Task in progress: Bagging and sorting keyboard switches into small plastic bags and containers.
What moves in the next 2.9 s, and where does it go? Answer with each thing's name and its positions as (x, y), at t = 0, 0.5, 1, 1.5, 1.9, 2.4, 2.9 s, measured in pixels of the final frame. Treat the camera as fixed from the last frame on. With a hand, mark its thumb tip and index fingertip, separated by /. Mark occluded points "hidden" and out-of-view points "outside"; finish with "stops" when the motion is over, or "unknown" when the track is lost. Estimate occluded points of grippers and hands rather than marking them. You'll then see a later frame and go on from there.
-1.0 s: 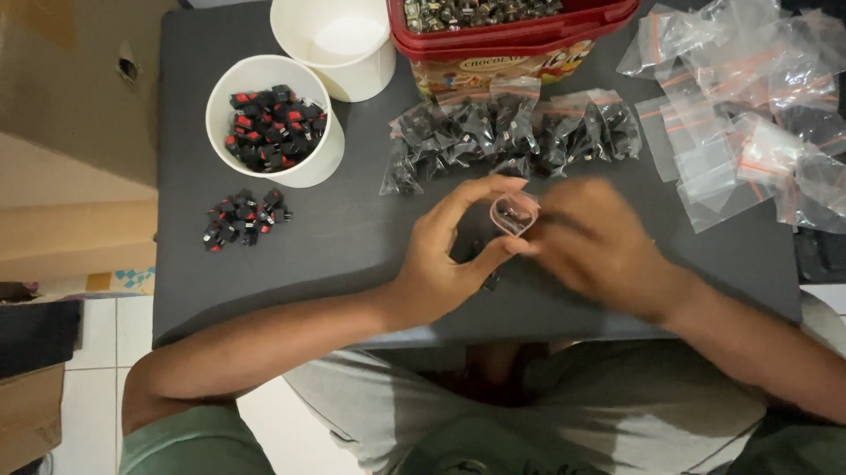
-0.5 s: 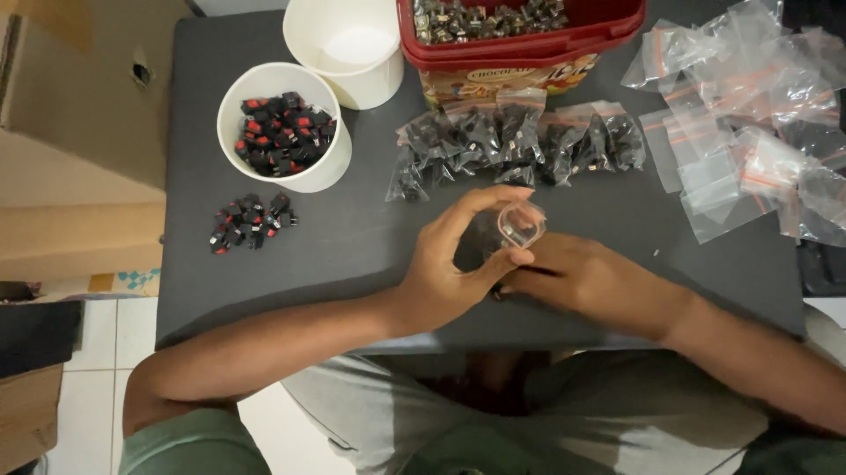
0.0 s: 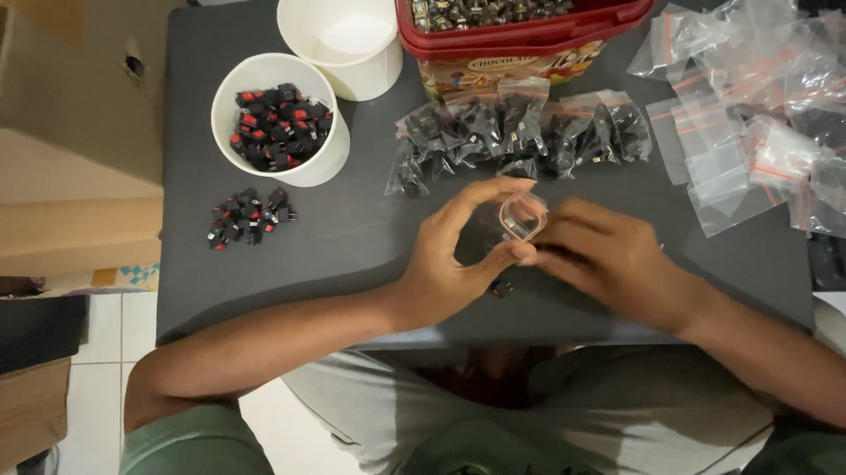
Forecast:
small clear zip bag: (521, 219) (548, 241) (533, 227) (538, 230) (532, 231) (508, 207) (510, 203)
small black switch: (501, 286) (501, 286) (501, 286) (501, 286) (501, 286) (501, 286) (518, 263)
left hand: (525, 246)/(526, 186) (554, 275)/(558, 211) (544, 255)/(540, 195) (546, 261)/(545, 199) (539, 257)/(546, 204) (510, 232)/(515, 173) (513, 230)/(515, 168)
right hand: (528, 264)/(528, 248) (571, 262)/(596, 238) (574, 244)/(585, 231) (580, 226)/(582, 220) (552, 255)/(547, 231) (515, 270)/(547, 271) (526, 291)/(516, 252)

